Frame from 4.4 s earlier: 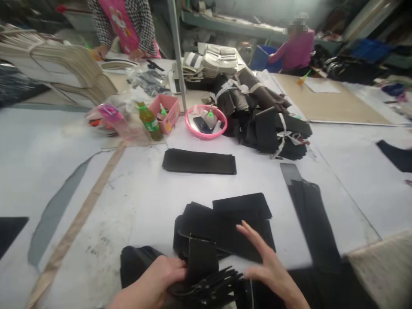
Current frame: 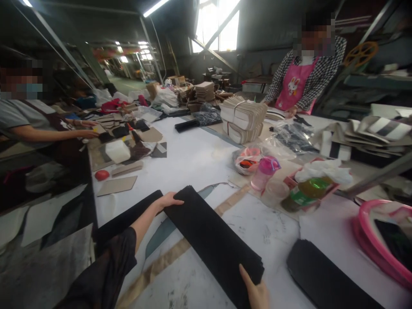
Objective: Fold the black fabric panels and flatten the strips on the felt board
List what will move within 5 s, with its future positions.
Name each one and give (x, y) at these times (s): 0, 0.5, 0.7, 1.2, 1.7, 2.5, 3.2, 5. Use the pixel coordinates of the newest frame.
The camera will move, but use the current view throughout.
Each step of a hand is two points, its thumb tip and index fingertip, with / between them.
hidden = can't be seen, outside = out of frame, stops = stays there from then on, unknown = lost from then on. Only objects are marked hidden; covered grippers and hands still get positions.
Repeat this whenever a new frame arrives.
long stack of black fabric panels: (212, 240) (192, 219) (211, 235) stops
right hand: (242, 265)/(245, 263) (238, 271)/(244, 263) outside unknown

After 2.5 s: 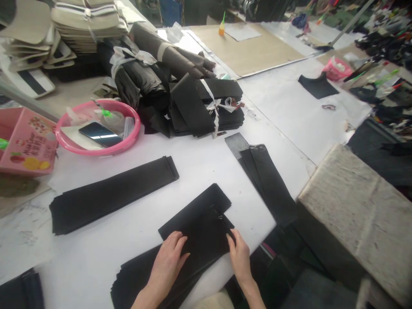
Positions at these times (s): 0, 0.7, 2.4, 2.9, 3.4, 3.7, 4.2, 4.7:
small bunch of black fabric strips: (175, 260) (178, 261) (171, 255) (170, 217) (170, 188) stops
left hand: (185, 252)/(187, 240) (163, 285)/(166, 267) (175, 254)/(177, 227) unknown
right hand: (229, 236)/(227, 231) (213, 233)/(211, 234) (206, 244)/(205, 248) unknown

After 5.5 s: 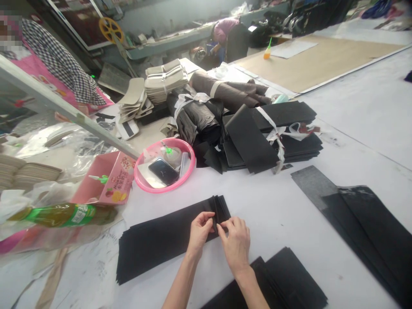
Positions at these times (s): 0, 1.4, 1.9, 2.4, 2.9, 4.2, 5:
left hand: (214, 218)/(214, 215) (218, 217)/(215, 220) (215, 216)/(210, 224) (216, 216)/(211, 223) (216, 216)/(211, 223) (221, 219)/(222, 221) (219, 220)/(220, 224)
right hand: (221, 226)/(222, 227) (221, 225)/(220, 230) (231, 233)/(229, 234) (228, 225)/(230, 226) (229, 225)/(229, 226) (227, 225)/(225, 227) (231, 223)/(230, 225)

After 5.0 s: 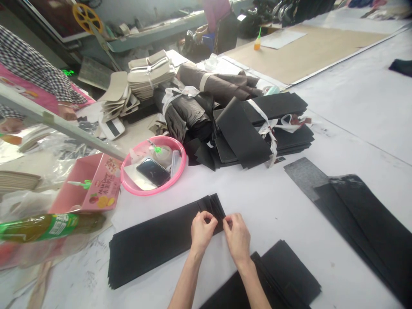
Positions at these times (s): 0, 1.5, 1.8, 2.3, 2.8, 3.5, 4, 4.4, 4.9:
left hand: (214, 219)/(214, 222) (214, 219)/(212, 223) (213, 217)/(209, 224) (210, 219)/(207, 206) (215, 220)/(211, 212) (214, 218)/(209, 211) stops
right hand: (226, 221)/(225, 222) (219, 225)/(218, 226) (217, 232)/(217, 227) (224, 224)/(222, 222) (219, 225)/(217, 224) (218, 230)/(213, 227) (222, 224)/(224, 226) (221, 228)/(218, 221) (213, 232)/(212, 221)

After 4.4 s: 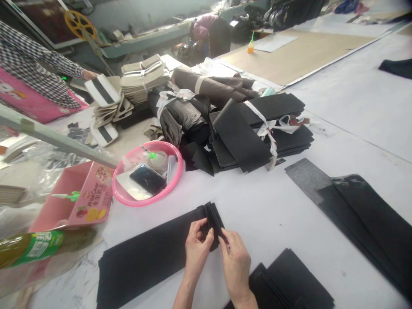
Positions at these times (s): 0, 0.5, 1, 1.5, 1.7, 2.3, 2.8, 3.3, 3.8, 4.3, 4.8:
small bunch of black fabric strips: (259, 286) (259, 286) (259, 286) (259, 286) (259, 286) (259, 286) (259, 286) (259, 286) (259, 286) (259, 286) outside
left hand: (213, 228)/(208, 221) (211, 227)/(207, 221) (213, 229)/(207, 221) (211, 228)/(207, 221) (211, 228)/(208, 221) (211, 228)/(208, 221) (211, 226)/(208, 221) (211, 227)/(208, 221) (212, 227)/(207, 220) (223, 239)/(209, 217) (241, 284)/(236, 257)
right hand: (223, 239)/(219, 231) (214, 244)/(213, 231) (224, 227)/(224, 220) (228, 229)/(218, 215) (229, 228)/(217, 214) (226, 216)/(213, 203) (236, 234)/(222, 220) (225, 225)/(216, 214) (234, 261)/(226, 247) outside outside

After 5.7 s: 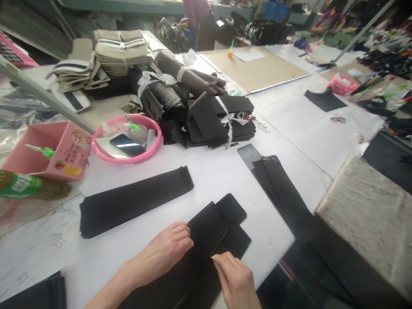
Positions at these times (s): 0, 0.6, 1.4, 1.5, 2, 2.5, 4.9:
neat stack of black fabric strips: (135, 200) (135, 200) (135, 200) (135, 200) (135, 200) (138, 195) outside
small bunch of black fabric strips: (180, 262) (161, 292) (162, 270) (168, 263) (132, 216) (141, 201) outside
left hand: (191, 247)/(193, 255) (178, 253)/(178, 262) (145, 303)/(151, 256) (147, 302)/(158, 274) (93, 225)/(90, 226) (109, 195)/(110, 194) outside
right hand: (218, 265)/(210, 263) (215, 262)/(210, 244) unknown

